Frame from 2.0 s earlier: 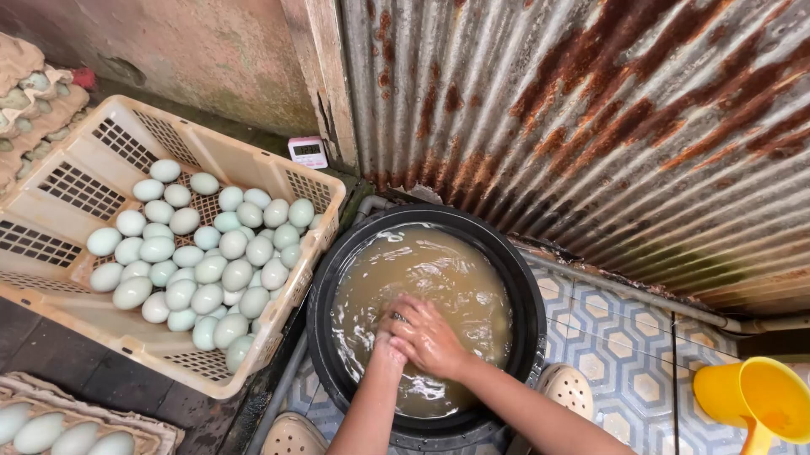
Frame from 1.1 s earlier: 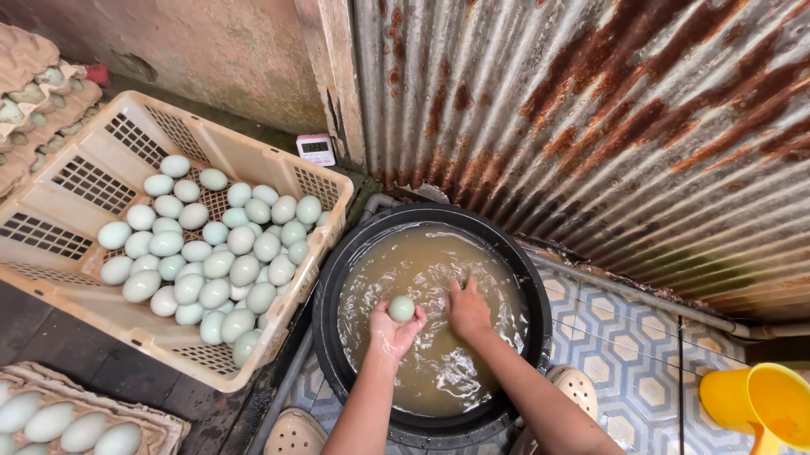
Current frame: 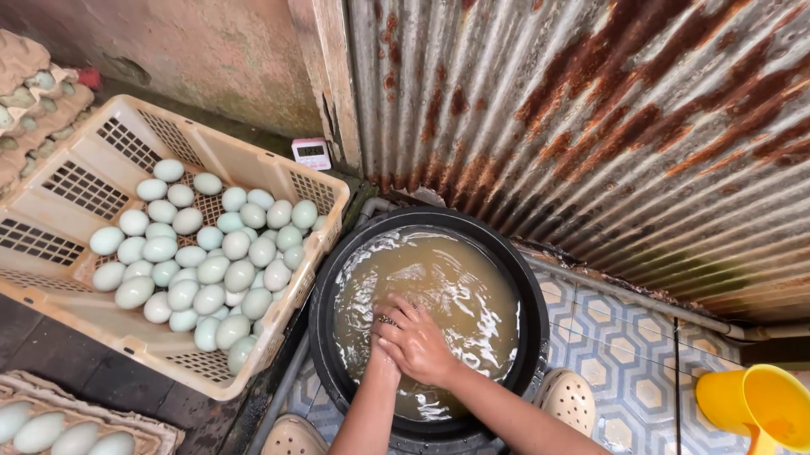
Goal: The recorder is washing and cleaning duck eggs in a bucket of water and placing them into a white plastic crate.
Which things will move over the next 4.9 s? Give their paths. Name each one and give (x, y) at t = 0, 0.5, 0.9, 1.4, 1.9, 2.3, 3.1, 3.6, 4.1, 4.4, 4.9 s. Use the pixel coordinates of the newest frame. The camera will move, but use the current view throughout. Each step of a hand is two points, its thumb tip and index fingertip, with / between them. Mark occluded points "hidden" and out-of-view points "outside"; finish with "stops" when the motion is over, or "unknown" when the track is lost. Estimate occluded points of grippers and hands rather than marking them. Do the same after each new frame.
pale green duck egg: hidden (405, 318) (404, 317) (404, 315) (404, 314) (404, 315) (405, 317) (403, 332) (401, 315) (390, 308) (367, 293)
steel wool scrubber: (383, 320) hidden hidden hidden hidden hidden hidden hidden hidden (425, 314) (395, 320)
left hand: (384, 305)/(400, 292) (396, 298)/(410, 296) (391, 300)/(408, 304) (383, 305)/(401, 293) (394, 295)/(403, 300) (383, 307)/(401, 296) (393, 299)/(412, 296) (400, 304)/(415, 300) (387, 293)/(405, 300) (415, 317)/(416, 310) (368, 277)/(369, 287)
right hand: (378, 342)/(375, 329) (415, 310)/(411, 299) (387, 330)/(381, 321) (384, 325)/(383, 320) (424, 300)/(424, 292) (400, 316)/(389, 314) (418, 305)/(417, 298) (407, 304)/(392, 310) (453, 290)/(456, 284) (412, 327)/(413, 318) (363, 276)/(366, 274)

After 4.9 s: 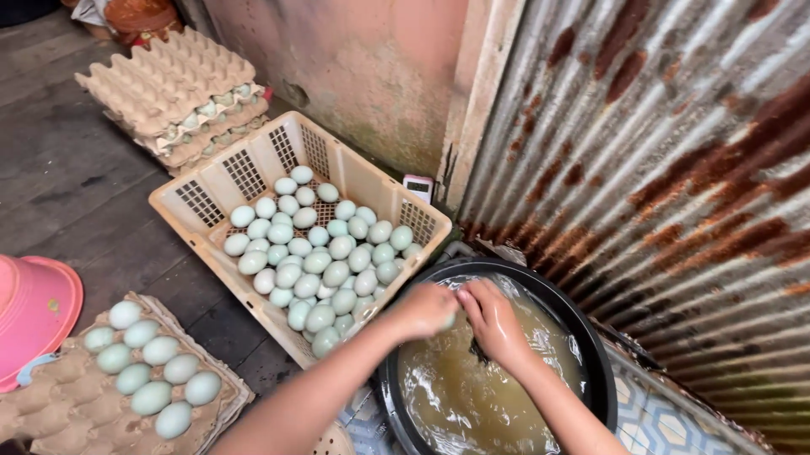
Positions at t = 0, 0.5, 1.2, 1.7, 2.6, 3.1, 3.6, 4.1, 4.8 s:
pale green duck egg: (447, 318) (327, 208) (335, 211) stops
cracked duck egg: hidden hidden hidden hidden (471, 351) (482, 333) (498, 331) (496, 333) (492, 329)
steel wool scrubber: (478, 344) (396, 223) (500, 337) (520, 365) (505, 374) (496, 379) (512, 368) (515, 363) (522, 361)
left hand: (458, 301)/(454, 312) (333, 217)/(326, 195) (459, 295)/(454, 294) (454, 353)/(454, 337) (470, 331)/(480, 332) (493, 344)/(499, 317) (501, 349)/(501, 316) (498, 349)/(499, 320) (498, 344)/(493, 311)
right hand: (461, 297)/(462, 296) (381, 217)/(385, 219) (488, 299)/(489, 297) (510, 360)/(514, 356) (496, 343)/(490, 331) (499, 341)/(484, 341) (514, 334)/(502, 327) (513, 330)/(500, 323) (521, 327)/(508, 323)

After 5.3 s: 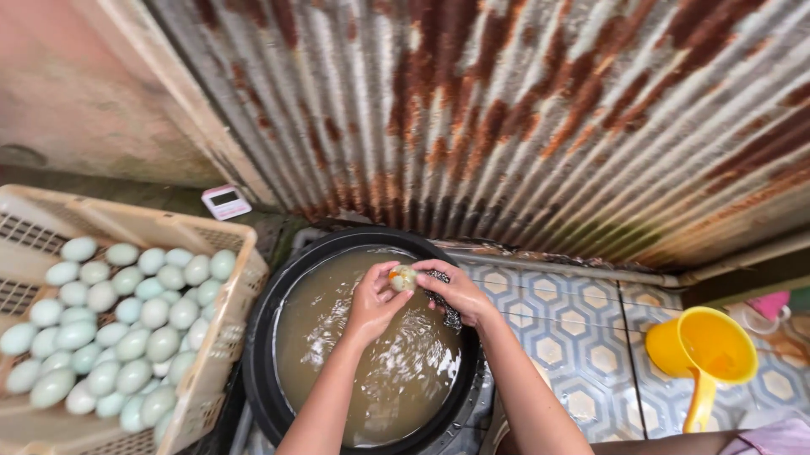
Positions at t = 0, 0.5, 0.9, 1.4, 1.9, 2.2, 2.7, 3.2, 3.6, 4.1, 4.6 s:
cracked duck egg: (401, 278) (500, 262) (608, 264) (638, 271) (632, 264) (621, 256) hidden hidden hidden hidden hidden
steel wool scrubber: (444, 297) (514, 297) (584, 293) (618, 296) (623, 279) (607, 294) (610, 269) (475, 248) (427, 276) (369, 309) (316, 340)
left hand: (410, 294)/(398, 264) (495, 278)/(494, 246) (481, 278)/(481, 256) (460, 264)/(464, 251) (387, 277)/(388, 265) (357, 289)/(358, 278) (323, 309)/(322, 301) (348, 325)/(317, 315) (342, 330)/(323, 321) (333, 322)/(347, 317) (328, 325)/(347, 311)
right hand: (422, 273)/(417, 270) (504, 272)/(502, 260) (606, 267)/(605, 264) (633, 272)/(646, 276) (614, 273)/(642, 271) (595, 276)/(626, 261) (592, 268)/(625, 266) (465, 238)/(478, 228) (380, 315)/(381, 288) (328, 328)/(326, 329) (312, 362)/(310, 348)

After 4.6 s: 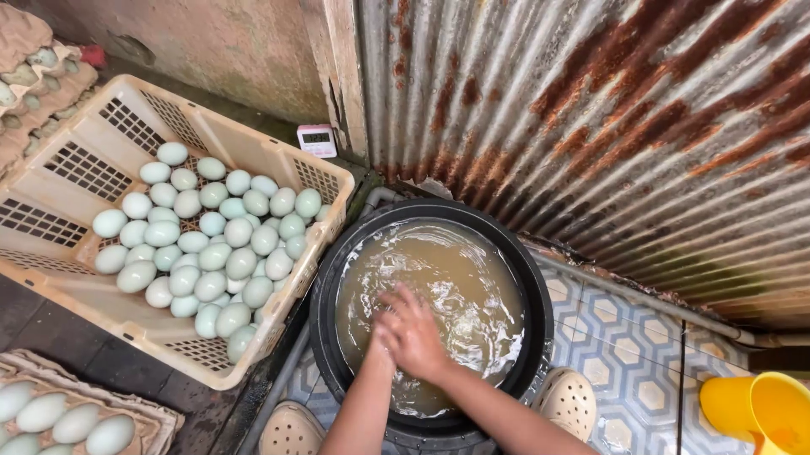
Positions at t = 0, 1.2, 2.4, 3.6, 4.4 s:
left hand: (387, 296)/(408, 288) (406, 297)/(420, 294) (398, 293)/(406, 295) stops
right hand: (378, 330)/(379, 316) (402, 300)/(405, 294) (431, 287)/(437, 278) (380, 333)/(384, 326) (384, 323)/(380, 319)

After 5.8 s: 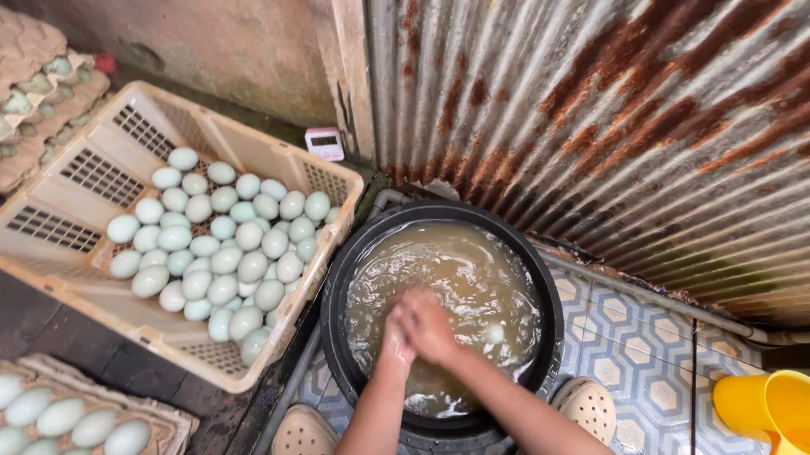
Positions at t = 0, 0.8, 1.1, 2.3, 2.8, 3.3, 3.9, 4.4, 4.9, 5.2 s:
pale green duck egg: hidden (409, 311) hidden hidden (402, 328) (409, 313) (410, 321) (411, 311) stops
right hand: (396, 314)/(393, 308) (413, 315)/(412, 298) (394, 327)/(390, 314) (390, 346)/(391, 331) (401, 307)/(396, 305) (437, 297)/(442, 284) (413, 291)/(403, 296) (447, 299)/(454, 282) (384, 345)/(381, 333) (388, 336)/(390, 324)

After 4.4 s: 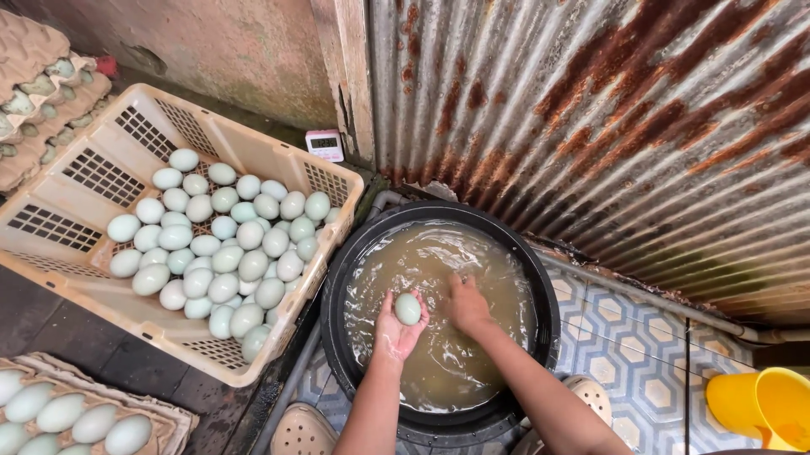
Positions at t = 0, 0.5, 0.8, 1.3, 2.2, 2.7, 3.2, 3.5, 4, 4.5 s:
pale green duck egg: (408, 308) (406, 308) (405, 308) (404, 308) (402, 306) (360, 283) (305, 253) (245, 280) (235, 289) (235, 289)
steel wool scrubber: hidden (386, 321) hidden hidden hidden (429, 290) (380, 288) (308, 271) (405, 274) (449, 303)
left hand: (391, 292)/(413, 292) (397, 299)/(410, 289) (397, 297)/(416, 291) (394, 292)/(408, 292) (386, 286)/(402, 289) (433, 307)/(429, 305) (311, 249)/(311, 246) (257, 290)/(242, 270) (366, 274)/(363, 271) (389, 321)/(385, 307)
right hand: (443, 296)/(450, 278) (381, 341)/(378, 330) (384, 332)/(387, 320) (416, 302)/(418, 287) (445, 279)/(454, 267) (410, 308)/(415, 303) (349, 262)/(354, 256) (289, 276)/(294, 265) (387, 272)/(395, 264) (436, 301)/(442, 297)

